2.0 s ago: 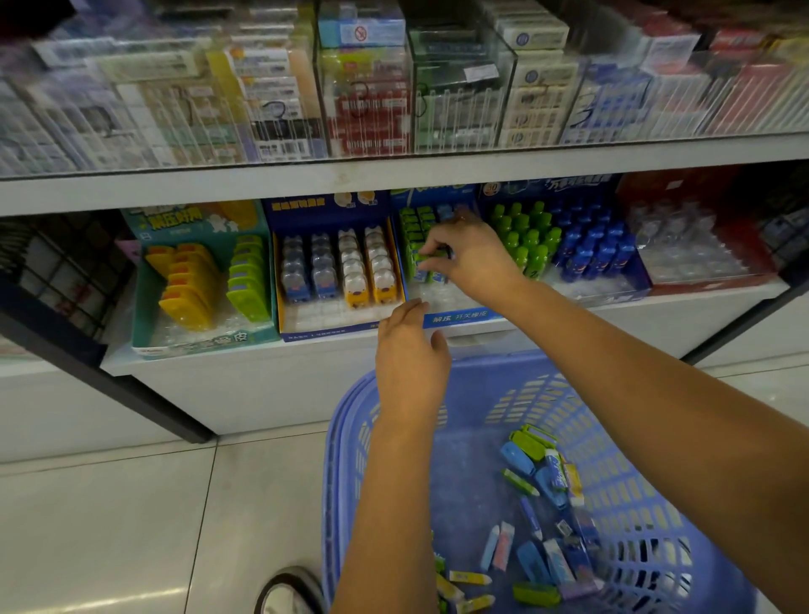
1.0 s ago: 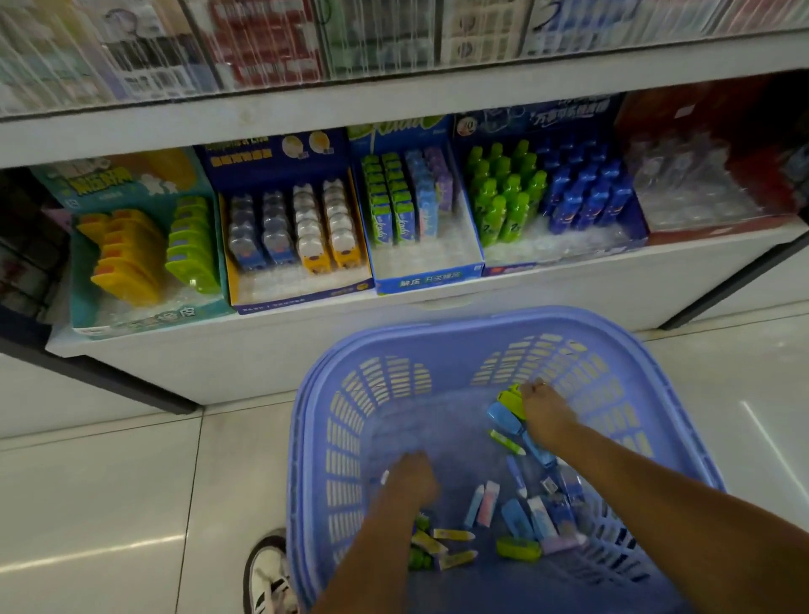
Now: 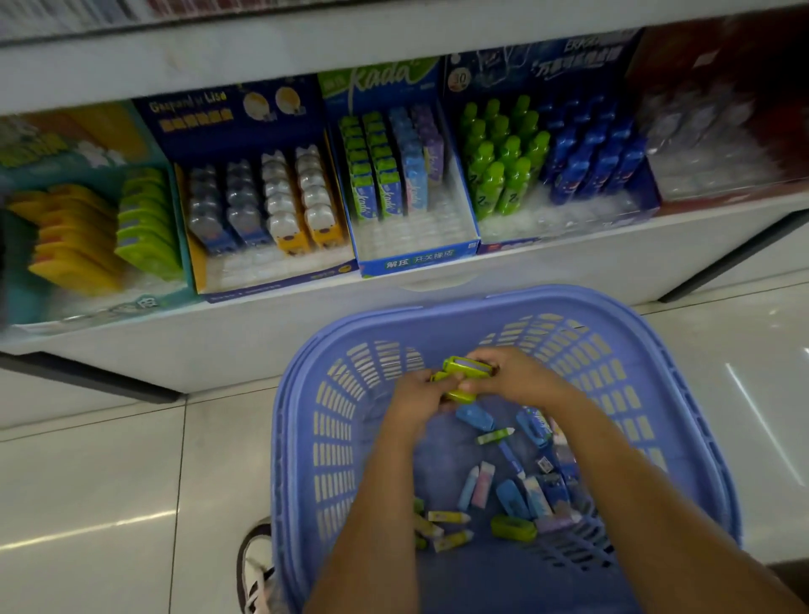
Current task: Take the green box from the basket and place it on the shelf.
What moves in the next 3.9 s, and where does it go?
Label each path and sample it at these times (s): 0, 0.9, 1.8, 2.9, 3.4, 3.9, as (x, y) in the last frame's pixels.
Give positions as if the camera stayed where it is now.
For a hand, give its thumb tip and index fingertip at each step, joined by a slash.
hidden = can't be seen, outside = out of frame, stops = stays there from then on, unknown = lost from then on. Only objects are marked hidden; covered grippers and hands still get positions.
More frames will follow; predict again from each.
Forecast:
green box: (468, 367) (527, 150) (73, 175) (45, 209) hidden hidden
green box: (454, 390) (485, 276) (54, 312) (57, 304) (94, 200) (123, 223)
left hand: (459, 379)/(462, 383) (491, 281)/(493, 269) outside/(62, 311) (47, 315)/(44, 294) (112, 301)/(107, 277) (122, 301)/(120, 280)
right hand: (458, 389)/(457, 374) (532, 145)/(529, 101) (89, 160)/(115, 134) (35, 210)/(49, 185) (77, 197)/(80, 168) (104, 196)/(116, 185)

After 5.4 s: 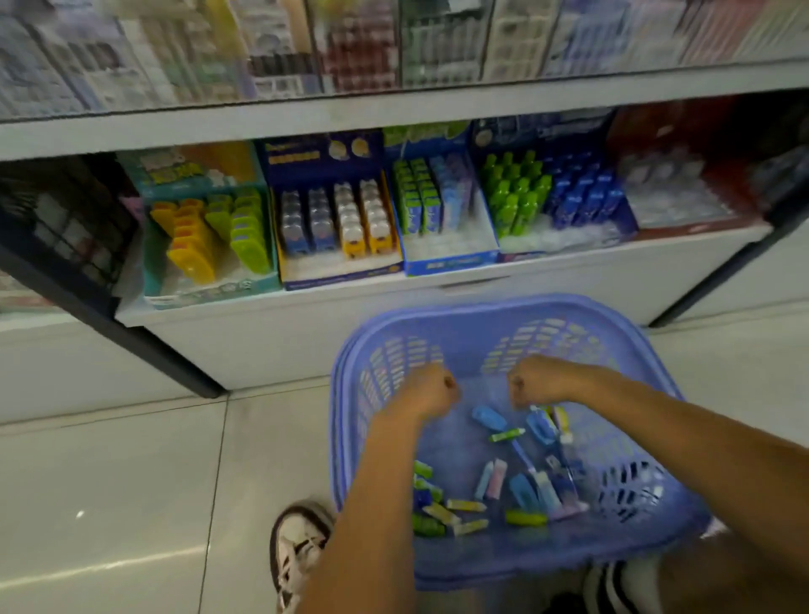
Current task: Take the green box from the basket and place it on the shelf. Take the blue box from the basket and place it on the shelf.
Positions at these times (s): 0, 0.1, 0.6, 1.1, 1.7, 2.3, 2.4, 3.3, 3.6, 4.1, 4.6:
blue box: (489, 418) (489, 418) (489, 418) (489, 418) (474, 390) (270, 256) (212, 259) (159, 234) (165, 242) hidden hidden
blue box: (523, 492) (523, 492) (525, 492) (458, 409) (424, 362) (229, 286) (183, 292) (150, 322) (150, 306) (135, 246) (166, 239)
left hand: (456, 386)/(456, 399) (467, 443)/(470, 440) (458, 513)/(452, 502) (465, 421)/(459, 419) (438, 327)/(441, 357) (272, 267)/(270, 270) (230, 267)/(234, 264) (142, 307)/(148, 293) (150, 299)/(153, 291) (130, 279)/(116, 267) (165, 313)/(158, 287)
right hand: (518, 402)/(530, 409) (543, 438)/(549, 446) (534, 494)/(513, 470) (484, 407)/(486, 397) (471, 378)/(455, 376) (263, 244)/(261, 239) (226, 264)/(206, 244) (153, 214)/(170, 216) (145, 219)/(160, 191) (140, 235)/(124, 213) (169, 222)/(164, 214)

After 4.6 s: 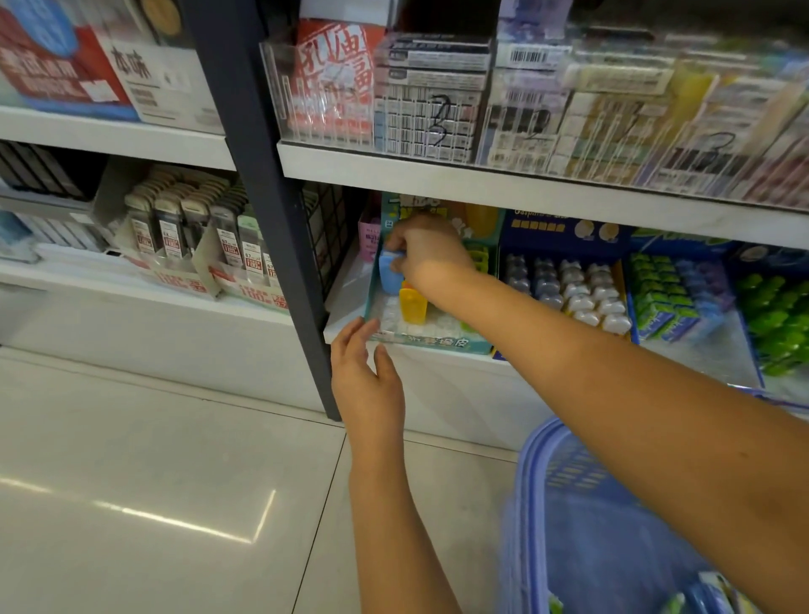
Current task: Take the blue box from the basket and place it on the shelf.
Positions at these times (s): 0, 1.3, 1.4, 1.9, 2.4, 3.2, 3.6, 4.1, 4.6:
blue box: (714, 611) (714, 611) (714, 611) (714, 611) (714, 611) outside outside outside (698, 531)
blue box: hidden hidden hidden hidden hidden (631, 568) (634, 557) (625, 555) (613, 501)
left hand: (376, 346)/(375, 317) (390, 339)/(375, 312) (392, 332)/(377, 309) (696, 550)/(675, 560) outside (636, 539)/(639, 579) (657, 549)/(651, 565) (649, 548)/(646, 566) (662, 504)/(646, 512)
right hand: (401, 257)/(395, 247) (390, 268)/(398, 260) (391, 273)/(392, 252) outside outside (717, 610)/(680, 561) outside outside (697, 551)/(683, 519)

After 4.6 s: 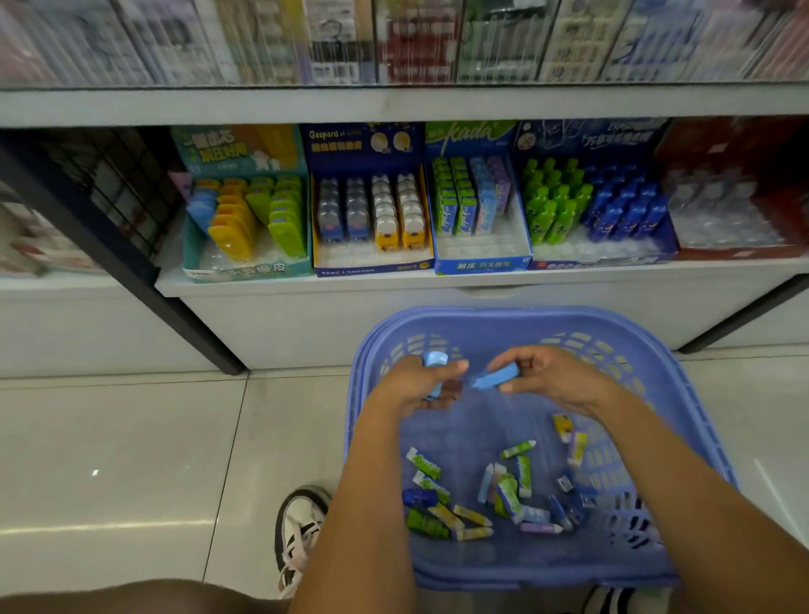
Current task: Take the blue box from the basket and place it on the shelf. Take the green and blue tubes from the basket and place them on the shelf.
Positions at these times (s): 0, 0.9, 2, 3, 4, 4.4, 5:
blue box: (497, 376) (199, 188) (187, 228) hidden (198, 217) stops
blue box: (435, 371) (182, 279) (193, 294) (199, 235) (201, 243) stops
green and blue tube: (508, 495) (508, 495) (508, 495) (508, 495) (508, 495) (508, 495) (500, 468)
left hand: (468, 362)/(462, 373) (189, 252)/(202, 253) (163, 280)/(188, 271) (218, 272)/(178, 258) (389, 270)/(396, 297) (465, 478)/(457, 464) (505, 472)/(491, 479)
right hand: (500, 391)/(488, 371) (215, 183)/(199, 158) (207, 210)/(206, 220) (188, 227)/(187, 215) (435, 350)/(440, 349) (532, 487)/(523, 463) (507, 460)/(526, 467)

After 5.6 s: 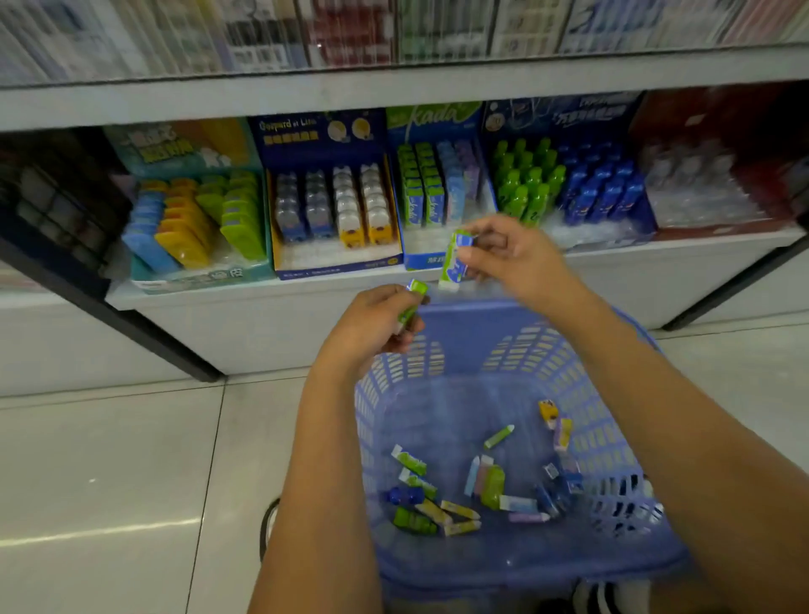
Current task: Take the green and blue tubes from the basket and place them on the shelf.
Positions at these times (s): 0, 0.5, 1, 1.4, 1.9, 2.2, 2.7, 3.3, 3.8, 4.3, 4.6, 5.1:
green and blue tube: (456, 258) (417, 202) (414, 211) (416, 216) (416, 215) (416, 215) (416, 215) (416, 215) (416, 215) (416, 215) (416, 215) hidden
green and blue tube: (411, 304) (392, 274) (390, 261) (389, 253) (423, 235) (438, 204) (438, 214) (435, 215) (435, 215) (435, 215) (435, 215) hidden
green and blue tube: (499, 437) (499, 437) (499, 437) (499, 437) (499, 437) (499, 437) (499, 437) (499, 437) (497, 437) (506, 378) (514, 277) (420, 215)
green and blue tube: (410, 460) (410, 460) (410, 460) (410, 460) (410, 460) (410, 460) (410, 460) (410, 460) (428, 450) (446, 441) (468, 344) (418, 285)
left hand: (419, 292)/(431, 303) (384, 264)/(407, 275) (391, 270)/(394, 258) (393, 264)/(391, 251) (429, 241)/(421, 226) (450, 277)/(430, 234) (451, 278)/(429, 234) (434, 438)/(433, 431) (409, 446)/(405, 428) (437, 435)/(423, 431) (464, 365)/(456, 364) (419, 306)/(408, 308)
right hand: (462, 256)/(461, 245) (420, 197)/(421, 183) (416, 198)/(414, 187) (426, 205)/(431, 203) (427, 228)/(425, 213) (446, 200)/(446, 186) (444, 207)/(444, 197) (506, 418)/(491, 403) (507, 434)/(504, 435) (498, 372)/(497, 371) (512, 282)/(500, 270) (420, 210)/(417, 192)

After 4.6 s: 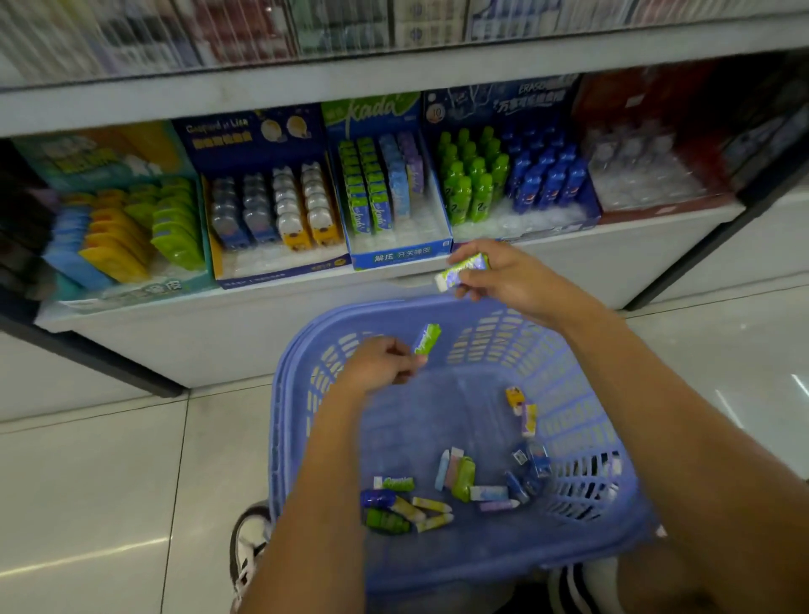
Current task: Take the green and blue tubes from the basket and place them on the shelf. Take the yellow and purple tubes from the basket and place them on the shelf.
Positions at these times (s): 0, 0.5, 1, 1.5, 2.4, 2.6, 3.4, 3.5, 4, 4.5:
green and blue tube: (461, 271) (360, 214) stops
green and blue tube: (426, 341) (365, 286) (346, 264) (364, 245) (385, 219) (385, 222) (385, 222) (385, 222) (385, 222) hidden
yellow tube with white cap: (514, 399) (514, 399) (514, 399) (514, 399) (514, 399) (514, 399) (498, 378) (496, 375) (483, 359) (359, 238)
yellow and purple tube: (431, 505) (431, 505) (431, 505) (431, 505) (431, 505) (431, 505) (431, 505) (431, 505) (433, 469) (341, 295)
left hand: (424, 362)/(414, 362) (367, 307)/(356, 310) (352, 283)/(343, 289) (362, 255)/(350, 244) (404, 280)/(380, 235) (403, 273)/(386, 239) (419, 508)/(408, 488) (427, 509)/(416, 489) (438, 464)/(419, 462) (337, 295)/(340, 308)
right hand: (460, 276)/(448, 264) (359, 209)/(356, 191) (359, 219)/(367, 212) (359, 219)/(362, 229) (387, 217)/(389, 204) (392, 220)/(389, 197) (505, 394)/(505, 375) (507, 406)/(508, 401) (471, 354)/(454, 355) (349, 228)/(347, 227)

